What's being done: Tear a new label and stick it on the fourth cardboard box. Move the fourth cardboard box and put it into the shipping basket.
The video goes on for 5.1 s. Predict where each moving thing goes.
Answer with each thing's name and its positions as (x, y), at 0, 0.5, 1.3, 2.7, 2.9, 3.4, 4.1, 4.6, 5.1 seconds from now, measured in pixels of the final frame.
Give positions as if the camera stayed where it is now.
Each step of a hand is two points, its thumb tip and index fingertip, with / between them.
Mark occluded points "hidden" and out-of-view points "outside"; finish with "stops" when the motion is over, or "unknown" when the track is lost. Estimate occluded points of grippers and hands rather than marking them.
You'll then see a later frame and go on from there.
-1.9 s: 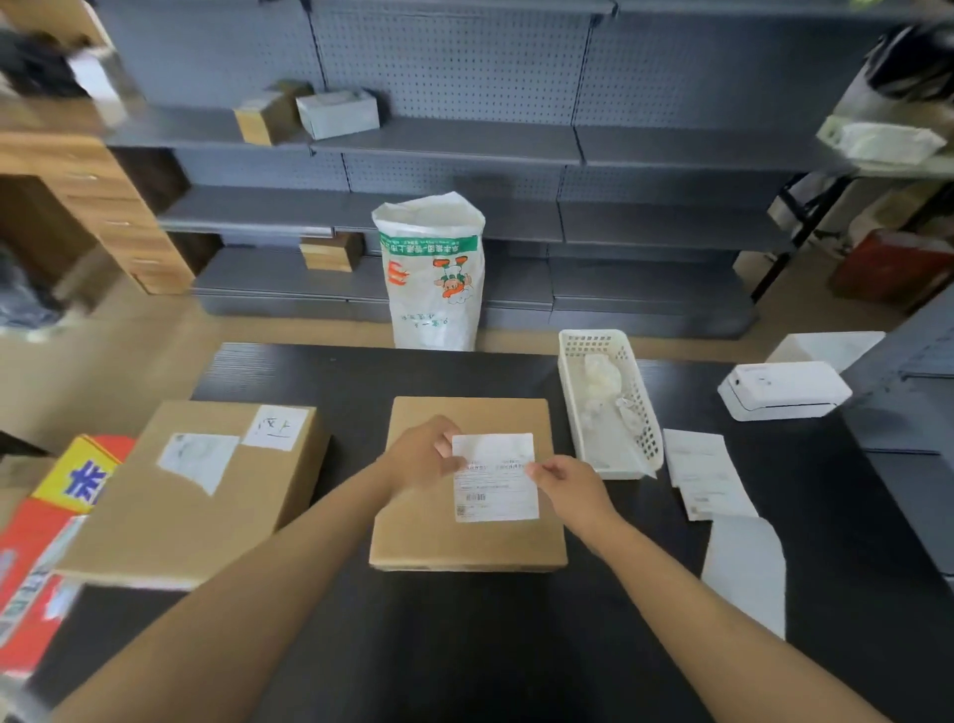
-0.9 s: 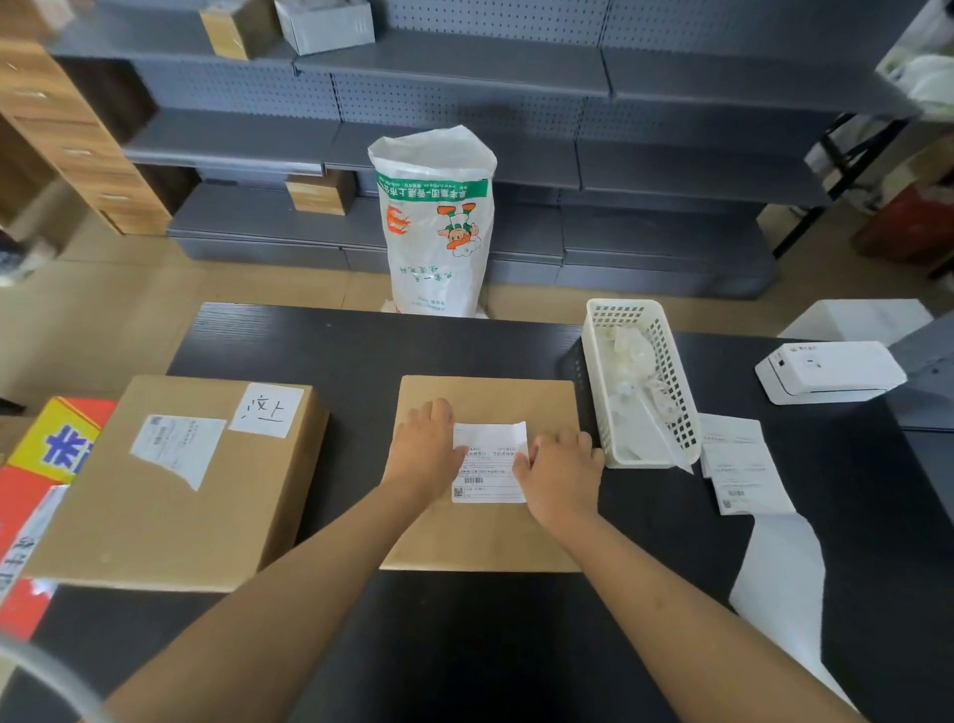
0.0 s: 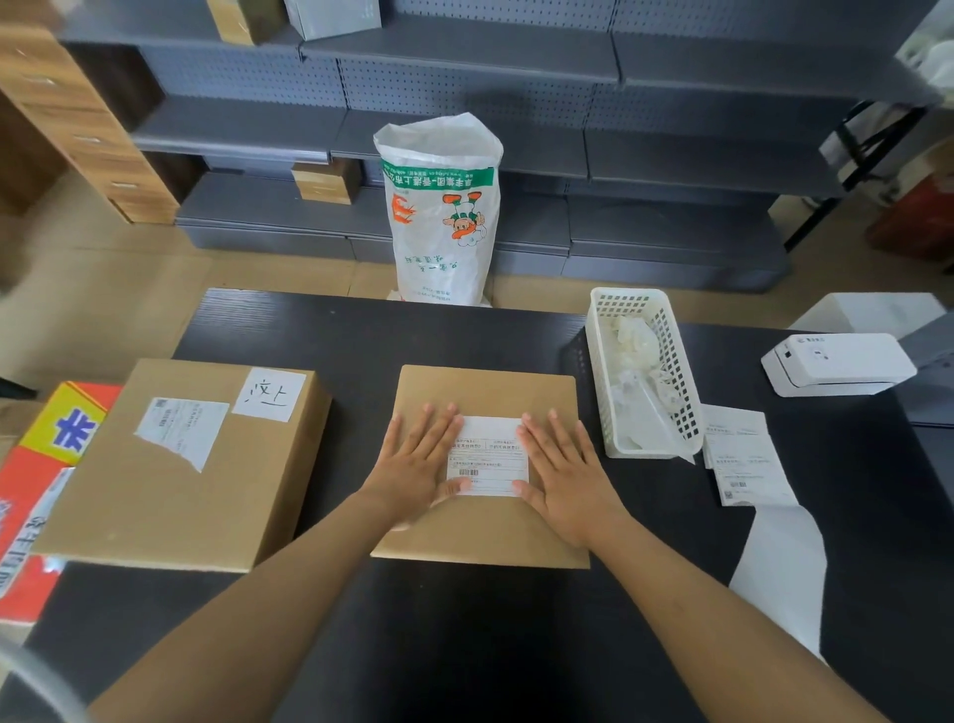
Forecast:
plain brown cardboard box: (484, 467) (484, 467) (494, 456) hidden hidden hidden outside outside outside
white printed shipping label: (487, 456) (485, 456) (500, 445) hidden hidden hidden outside outside hidden
left hand: (465, 472)/(456, 411) (456, 465)/(446, 412) (447, 558)/(416, 431) unknown
right hand: (516, 476)/(524, 419) (518, 475)/(515, 425) (544, 569)/(557, 451) unknown

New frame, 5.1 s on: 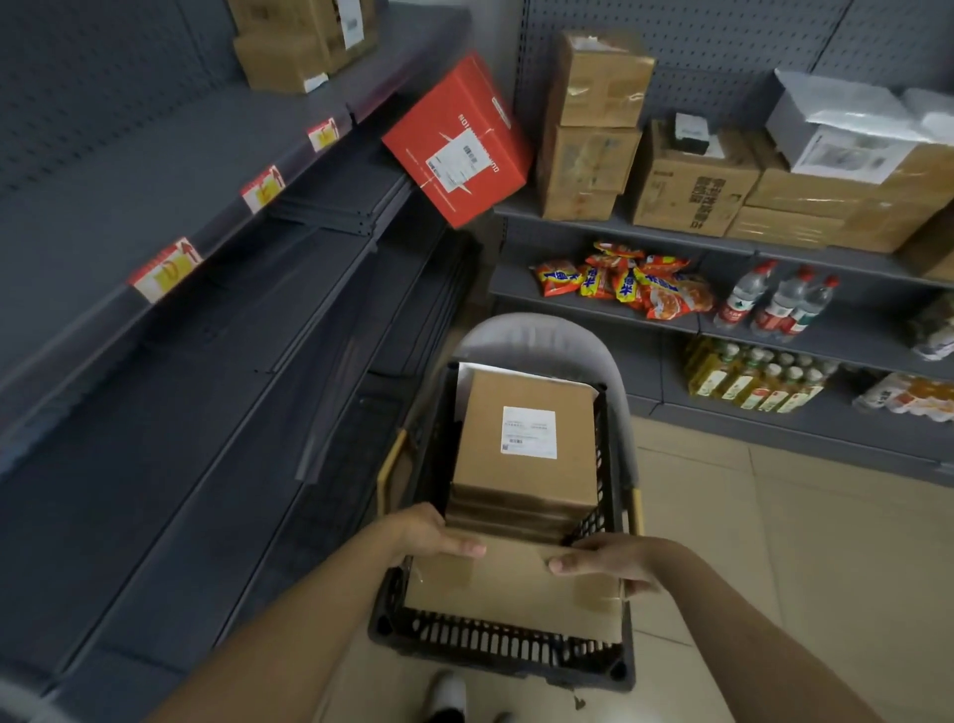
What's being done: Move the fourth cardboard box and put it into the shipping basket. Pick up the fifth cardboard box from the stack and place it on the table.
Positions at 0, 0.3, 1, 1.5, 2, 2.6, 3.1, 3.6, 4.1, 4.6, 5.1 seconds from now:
plain brown cardboard box: (514, 581) (516, 558) (512, 556) (518, 552) (514, 534) (545, 648) hidden hidden hidden hidden hidden
left hand: (486, 545)/(458, 536) (490, 512)/(460, 500) (486, 506)/(443, 496) (486, 508)/(446, 480) (473, 467)/(446, 417) (469, 437)/(423, 347) unknown
right hand: (542, 562)/(563, 548) (538, 521)/(566, 515) (535, 515)/(583, 514) (559, 519)/(597, 522) (560, 486)/(585, 469) (568, 430)/(577, 368) outside unknown

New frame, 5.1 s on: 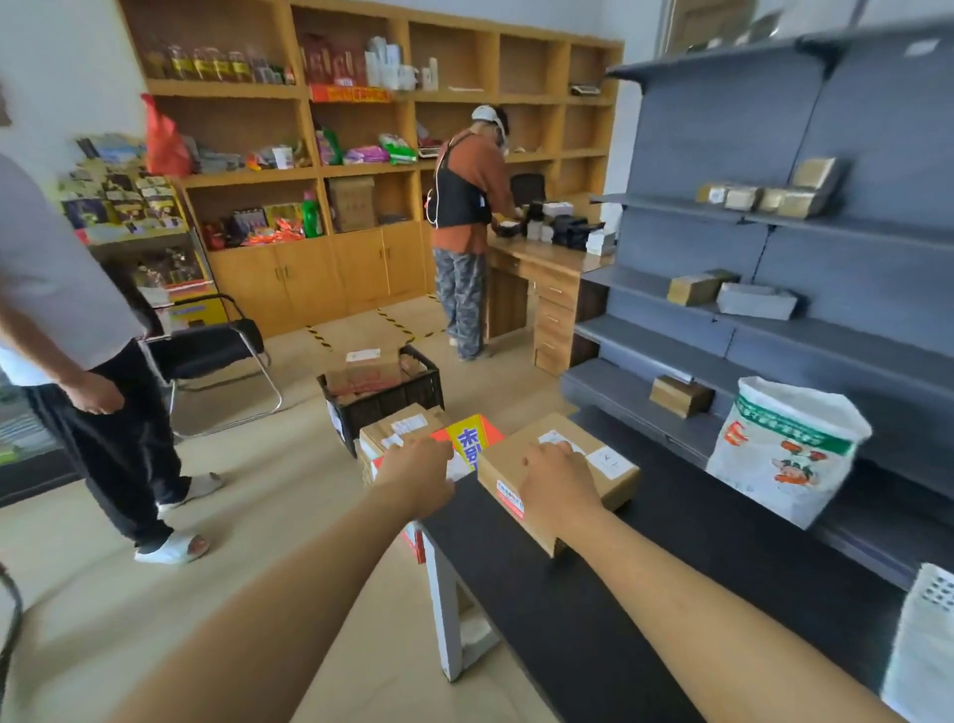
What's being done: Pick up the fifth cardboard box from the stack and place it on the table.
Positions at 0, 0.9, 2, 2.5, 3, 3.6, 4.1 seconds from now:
cardboard box with handwritten note: (559, 477) (553, 473) (642, 450) (739, 496) (767, 572) (736, 610) (735, 609)
torn old shipping label: (556, 440) (560, 449) (649, 422) (746, 458) (770, 529) (738, 573) (740, 574)
left hand: (452, 475)/(450, 450) (522, 465)/(534, 448) (585, 461)/(595, 413) (674, 519)/(676, 447) (711, 606)/(698, 515) (678, 637)/(679, 555) (665, 623)/(679, 555)
right hand: (529, 469)/(522, 457) (574, 484)/(584, 479) (601, 477)/(678, 462) (695, 544)/(801, 521) (753, 644)/(848, 610) (719, 683)/(809, 649) (749, 652)/(801, 652)

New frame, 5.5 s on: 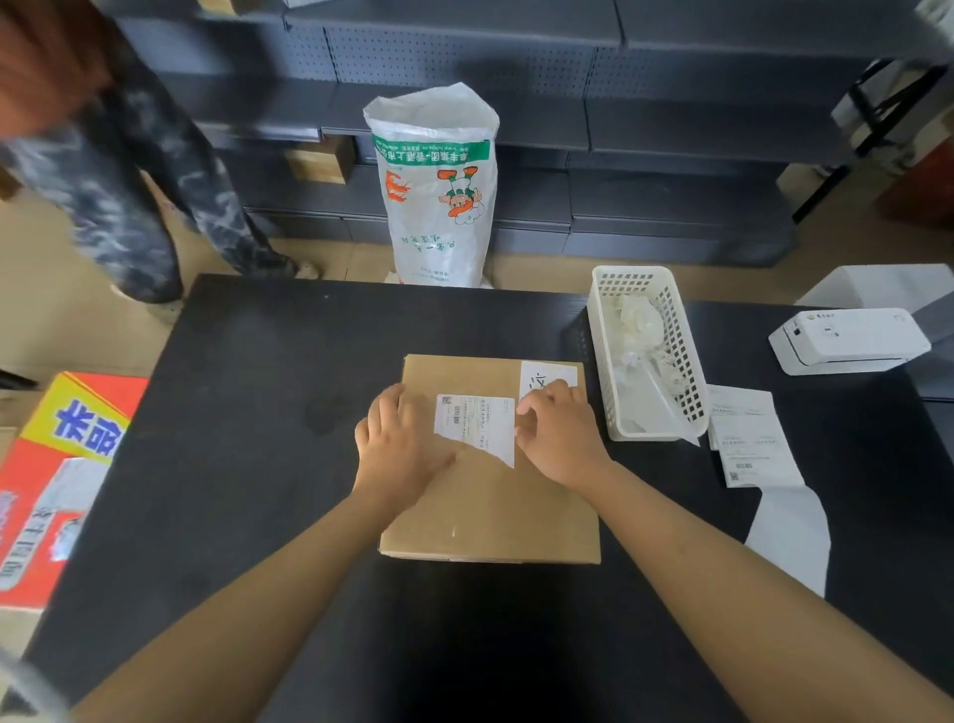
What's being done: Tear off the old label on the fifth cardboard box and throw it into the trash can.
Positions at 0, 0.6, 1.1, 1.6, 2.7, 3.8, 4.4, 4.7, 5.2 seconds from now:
torn old shipping label: (477, 425) (479, 426) (470, 433) (471, 433) (472, 436) (471, 436) (459, 434) (475, 439) (487, 435)
left hand: (460, 445)/(416, 393) (467, 567)/(407, 430) stops
right hand: (520, 421)/(521, 406) (514, 392)/(516, 396) (442, 394)/(437, 392) (444, 388)/(446, 393) (471, 393)/(444, 394) (460, 412)/(443, 415) (489, 447)/(467, 432) (489, 431)/(472, 420) (508, 440)/(492, 429)

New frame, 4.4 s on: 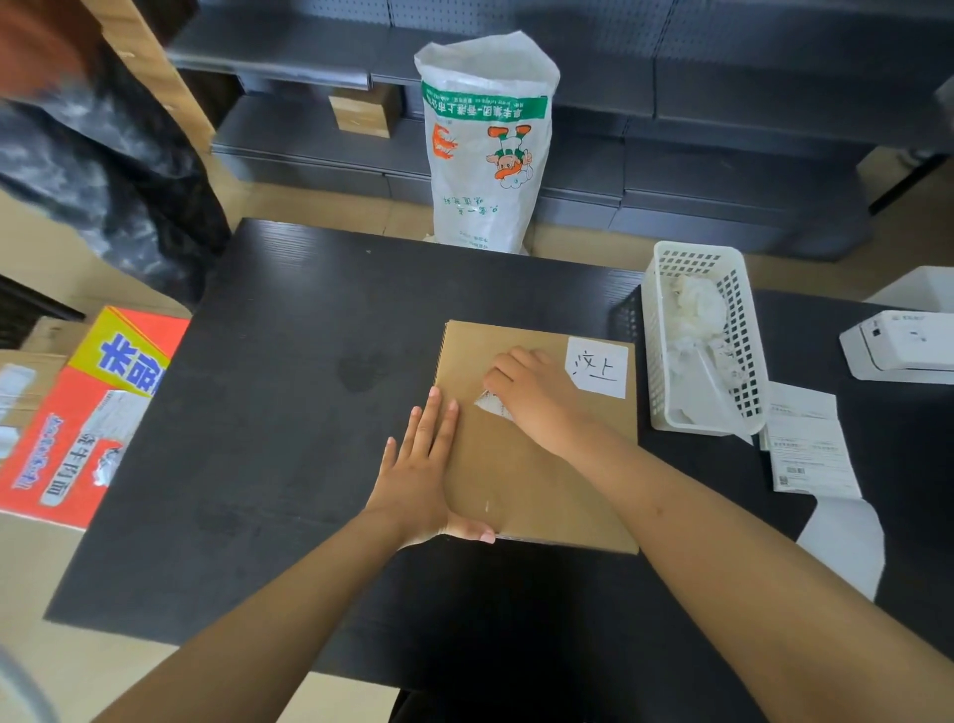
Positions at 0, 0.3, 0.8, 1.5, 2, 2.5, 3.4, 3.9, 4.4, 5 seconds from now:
torn old shipping label: (496, 405) (513, 412) (525, 410) (541, 409) (566, 421) (699, 431) (739, 395) (728, 394) (707, 381) (707, 381)
left hand: (496, 540)/(449, 398) (496, 542)/(450, 398) (496, 543)/(449, 398) (498, 538)/(447, 396) (496, 543)/(453, 395) (496, 545)/(458, 395) (495, 541)/(458, 393) (495, 544)/(457, 403) (491, 540)/(458, 397) (663, 498)/(636, 397)
right hand: (527, 422)/(507, 405) (529, 406)/(513, 393) (548, 418)/(533, 405) (582, 421)/(562, 418) (614, 445)/(598, 447) (719, 427)/(707, 428) (737, 406)/(754, 386) (787, 379)/(742, 396) (782, 463)/(765, 467) (868, 473)/(839, 479)

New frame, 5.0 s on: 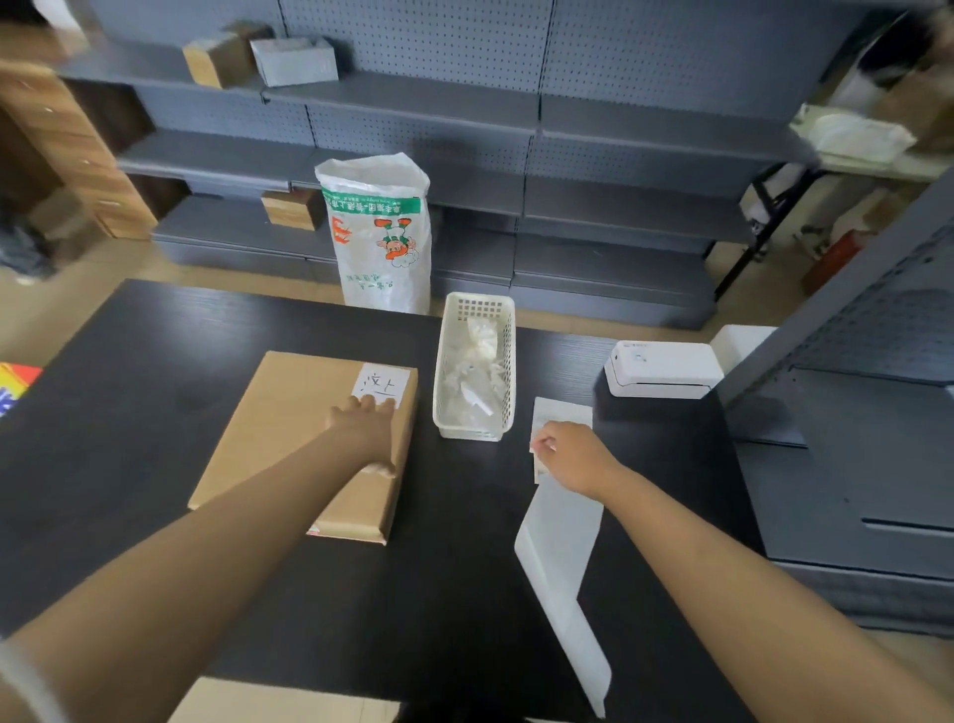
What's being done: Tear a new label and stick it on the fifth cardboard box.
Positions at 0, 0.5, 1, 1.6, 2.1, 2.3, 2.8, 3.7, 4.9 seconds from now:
white printed shipping label: (569, 464) (569, 464) (569, 464) (560, 439) (566, 438) (560, 434) (574, 440) (554, 437) (538, 400)
long white label backing strip: (559, 544) (559, 544) (559, 544) (572, 537) (584, 545) (584, 546) (588, 545) (583, 543) (597, 556)
left hand: (396, 470)/(387, 394) (526, 429)/(522, 389) (569, 436)/(565, 415) (596, 470)/(589, 456) (601, 464)/(594, 455) (588, 453)/(591, 455) (602, 460)/(597, 465) (584, 449)/(583, 452) (535, 364)/(535, 361)
right hand: (546, 441)/(537, 452) (615, 455)/(603, 453) (618, 450)/(610, 448) (596, 493)/(604, 474) (602, 489)/(595, 469) (600, 493)/(595, 473) (598, 483)/(601, 470) (599, 491)/(596, 470) (616, 505)/(591, 484)

